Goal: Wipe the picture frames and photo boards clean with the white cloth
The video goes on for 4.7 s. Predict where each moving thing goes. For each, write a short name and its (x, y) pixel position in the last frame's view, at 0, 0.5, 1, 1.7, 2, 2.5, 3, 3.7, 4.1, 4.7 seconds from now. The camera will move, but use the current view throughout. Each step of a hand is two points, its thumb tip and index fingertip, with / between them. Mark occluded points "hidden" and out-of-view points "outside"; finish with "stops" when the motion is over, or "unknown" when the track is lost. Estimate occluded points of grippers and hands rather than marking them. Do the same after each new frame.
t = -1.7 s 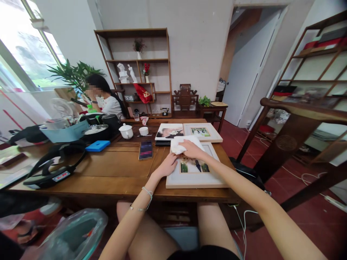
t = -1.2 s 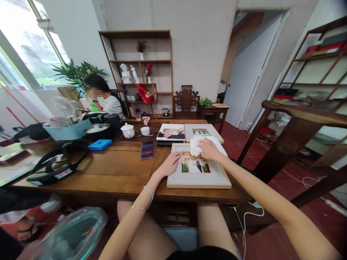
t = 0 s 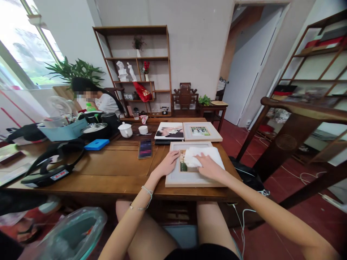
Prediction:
white cloth: (202, 157) (206, 149) (198, 173) (201, 146) (201, 172) (210, 145) (194, 173) (194, 168) (197, 172) (195, 143)
right hand: (202, 168)/(193, 157) (206, 159)/(198, 147) (202, 189)/(186, 173) (200, 156)/(192, 145) (210, 185)/(191, 175) (214, 155)/(203, 144) (206, 191)/(187, 173) (184, 181)/(181, 167) (203, 192)/(187, 175) (194, 152)/(189, 145)

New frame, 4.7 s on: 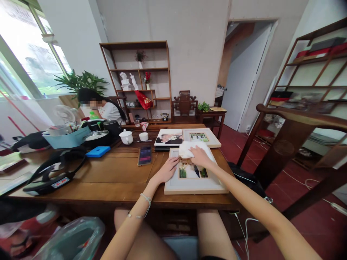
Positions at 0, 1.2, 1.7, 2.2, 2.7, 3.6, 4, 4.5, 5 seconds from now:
white cloth: (194, 149) (205, 173) (210, 163) (199, 177) (192, 178) (208, 165) (191, 175) (211, 172) (207, 152)
right hand: (193, 158)/(188, 151) (209, 182)/(196, 175) (212, 175)/(203, 163) (200, 191)/(191, 179) (190, 192)/(183, 185) (203, 173)/(200, 167) (182, 186)/(180, 174) (210, 185)/(199, 173) (204, 160)/(199, 151)

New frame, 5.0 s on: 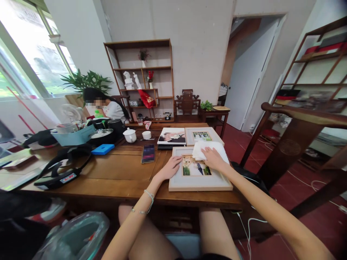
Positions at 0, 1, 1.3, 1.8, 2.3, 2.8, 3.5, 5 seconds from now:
white cloth: (209, 151) (193, 174) (206, 162) (196, 169) (208, 150) (187, 150) (197, 174) (206, 154)
right hand: (206, 159)/(201, 149) (190, 188)/(185, 174) (208, 173)/(199, 160) (196, 182)/(186, 170) (204, 157)/(200, 149) (186, 158)/(182, 154) (199, 185)/(190, 177) (203, 162)/(196, 153)

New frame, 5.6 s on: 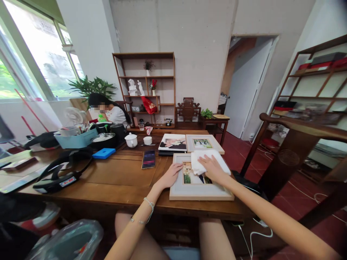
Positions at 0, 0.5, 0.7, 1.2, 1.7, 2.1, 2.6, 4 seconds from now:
white cloth: (208, 161) (213, 180) (201, 188) (210, 158) (198, 182) (207, 159) (212, 180) (202, 170)
right hand: (209, 171)/(198, 160) (209, 189)/(204, 184) (205, 203)/(192, 190) (209, 168)/(202, 156) (206, 198)/(189, 181) (208, 169)/(201, 154) (212, 186)/(201, 172) (195, 182)/(193, 170)

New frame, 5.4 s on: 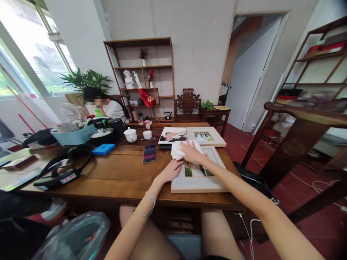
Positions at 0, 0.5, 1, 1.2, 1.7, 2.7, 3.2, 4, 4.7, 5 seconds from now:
white cloth: (184, 149) (213, 149) (212, 170) (212, 156) (208, 170) (199, 182) (210, 151) (214, 151) (204, 175) (216, 152)
right hand: (187, 157)/(180, 153) (215, 158)/(208, 153) (214, 185)/(202, 171) (213, 166)/(204, 155) (211, 183)/(199, 172) (209, 198)/(190, 187) (212, 161)/(203, 150) (216, 161)/(206, 150) (215, 190)/(196, 176) (220, 161)/(210, 151)

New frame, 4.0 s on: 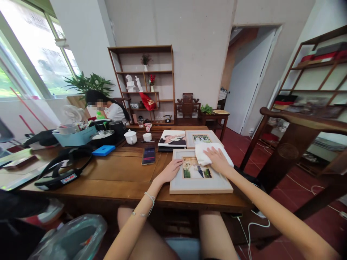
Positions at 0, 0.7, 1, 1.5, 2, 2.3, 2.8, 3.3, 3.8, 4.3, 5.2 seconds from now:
white cloth: (211, 154) (202, 176) (213, 154) (205, 182) (210, 148) (205, 161) (212, 179) (190, 179) (213, 162) (186, 151) (210, 170)
right hand: (213, 163)/(203, 152) (212, 191)/(194, 178) (218, 164)/(207, 154) (208, 197)/(201, 191) (210, 155)/(205, 146) (203, 169)/(196, 163) (219, 189)/(204, 181) (187, 192)/(184, 188) (215, 171)/(205, 163) (189, 158)/(181, 152) (209, 180)/(199, 172)

